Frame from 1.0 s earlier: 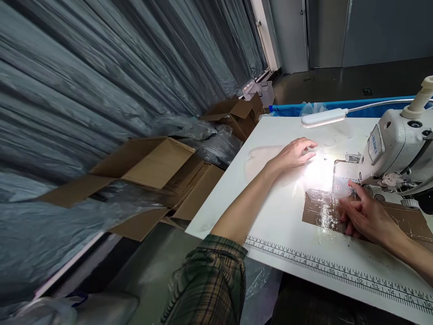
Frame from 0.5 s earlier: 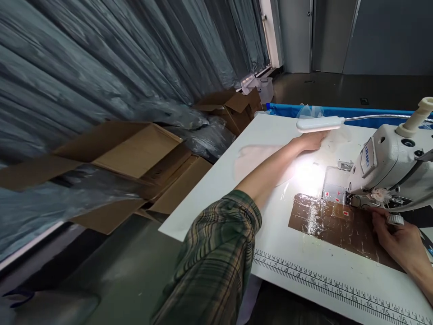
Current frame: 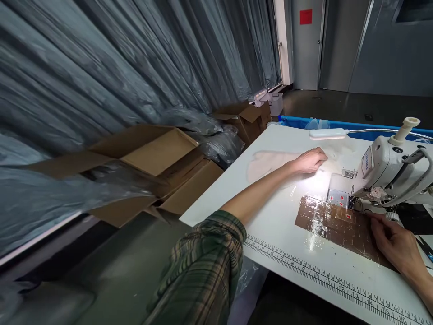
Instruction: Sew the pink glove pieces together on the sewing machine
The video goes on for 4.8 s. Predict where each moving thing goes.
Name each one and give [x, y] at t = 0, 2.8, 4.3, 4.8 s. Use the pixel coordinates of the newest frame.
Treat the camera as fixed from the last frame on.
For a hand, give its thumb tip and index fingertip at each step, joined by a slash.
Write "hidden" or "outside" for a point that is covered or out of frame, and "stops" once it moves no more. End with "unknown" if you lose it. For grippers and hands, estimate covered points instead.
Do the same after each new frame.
sheer pink glove piece: hidden [341, 245] [343, 220] [344, 229]
left hand: [321, 161]/[326, 163] [331, 233]/[320, 233] [329, 214]/[327, 203] [330, 219]/[329, 224]
right hand: [372, 221]/[367, 223] [350, 271]/[332, 259] [362, 222]/[373, 229] [362, 218]/[352, 234]

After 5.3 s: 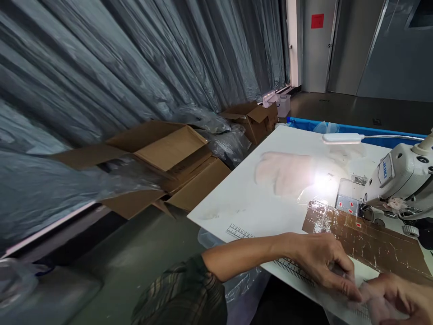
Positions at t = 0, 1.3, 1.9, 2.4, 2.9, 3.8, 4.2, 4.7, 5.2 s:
sheer pink glove piece: [359, 302] [344, 235] [367, 242] [370, 242] [332, 225] [330, 226] [331, 225] [335, 225] [338, 227]
left hand: [369, 313]/[350, 290] [345, 204]/[331, 203] [342, 225]/[340, 216] [345, 257]/[350, 239] [331, 197]/[329, 200] [306, 228]/[304, 222] [295, 312]/[286, 295] [341, 183]/[335, 178] [357, 178]/[362, 174]
right hand: outside/[350, 306] [368, 235]/[366, 236] [396, 249]/[389, 247] [385, 247]/[388, 241] [342, 234]/[334, 223] [352, 261]/[341, 250] [351, 254]/[340, 238] [352, 252]/[340, 240] [363, 246]/[351, 224]

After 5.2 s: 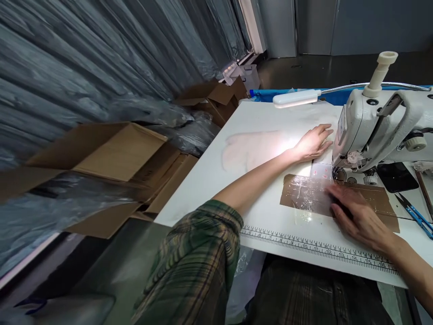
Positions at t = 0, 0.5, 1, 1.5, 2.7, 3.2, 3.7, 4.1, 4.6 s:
sheer pink glove piece: [311, 194] [324, 197] [323, 198] [322, 198] stops
left hand: [328, 143]/[334, 138] [313, 221]/[313, 218] [315, 213]/[315, 217] [318, 212]/[317, 214] [312, 209]/[315, 212] [317, 218]/[321, 212] [313, 213]/[312, 216] [316, 213]/[318, 213] [317, 215]/[317, 215]
right hand: [335, 205]/[324, 188] [345, 188]/[342, 184] [345, 194]/[335, 189] [342, 198]/[332, 194] [335, 197]/[322, 188] [341, 195]/[329, 186] [333, 197]/[323, 187] [344, 199]/[328, 194] [340, 199]/[327, 193]

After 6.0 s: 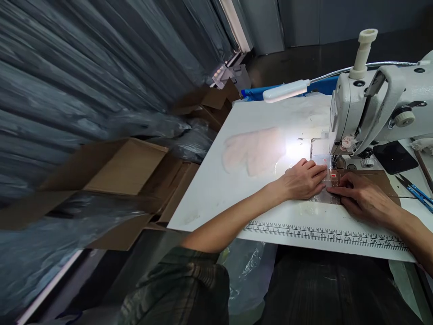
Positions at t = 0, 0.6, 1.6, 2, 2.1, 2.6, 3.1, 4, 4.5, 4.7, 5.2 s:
sheer pink glove piece: [323, 181] [324, 181] [324, 181] [323, 181] [324, 181] [324, 181] [325, 179] [327, 178] [328, 180] [328, 178] [327, 169]
left hand: [323, 183]/[326, 173] [326, 173]/[331, 162] [327, 174]/[332, 163] [325, 173]/[331, 164] [325, 173]/[331, 163] [326, 174]/[332, 163] [327, 173]/[332, 164] [327, 188]/[329, 180] [328, 179]/[330, 170] [329, 175]/[329, 168] [325, 185]/[324, 185]
right hand: [342, 193]/[326, 191] [342, 186]/[328, 179] [341, 185]/[329, 179] [340, 185]/[328, 179] [340, 185]/[328, 179] [342, 186]/[328, 179] [342, 185]/[329, 179] [343, 184]/[329, 178] [343, 185]/[330, 178] [341, 186]/[329, 177] [341, 183]/[330, 172]

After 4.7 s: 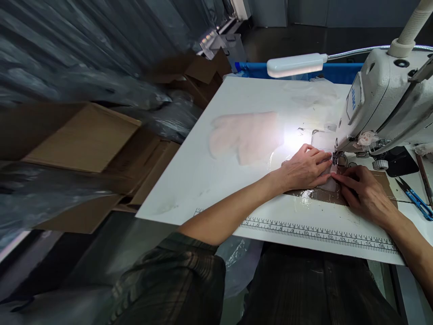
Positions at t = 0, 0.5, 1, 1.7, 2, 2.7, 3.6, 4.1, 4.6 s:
sheer pink glove piece: [327, 176] [328, 166] [329, 162] [329, 157] [329, 157] [329, 157] [324, 150] [324, 146] [323, 146]
left hand: [330, 173]/[330, 165] [325, 183]/[323, 183] [326, 176]/[330, 175] [333, 166]/[330, 168] [330, 170]/[325, 171] [329, 171]/[323, 175] [327, 179]/[325, 172] [327, 179]/[331, 165] [327, 175]/[331, 161]
right hand: [341, 186]/[329, 175] [341, 182]/[330, 170] [348, 178]/[336, 170] [350, 177]/[339, 170] [349, 178]/[338, 171] [348, 178]/[336, 169] [338, 179]/[332, 170] [353, 172]/[342, 173] [358, 165]/[355, 176]

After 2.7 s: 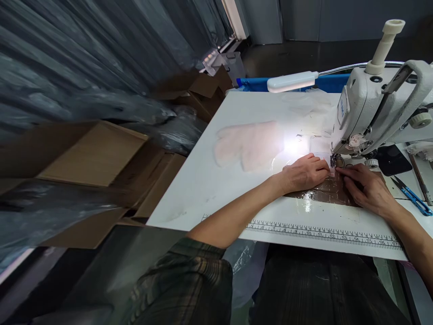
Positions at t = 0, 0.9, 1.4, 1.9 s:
sheer pink glove piece: [326, 160] [322, 153] [322, 150] [321, 149]
left hand: [328, 173]/[322, 177] [326, 181]/[324, 174] [326, 180]/[329, 167] [325, 177]/[329, 164]
right hand: [345, 178]/[334, 170] [336, 180]/[330, 171] [349, 172]/[340, 174] [353, 165]/[352, 176]

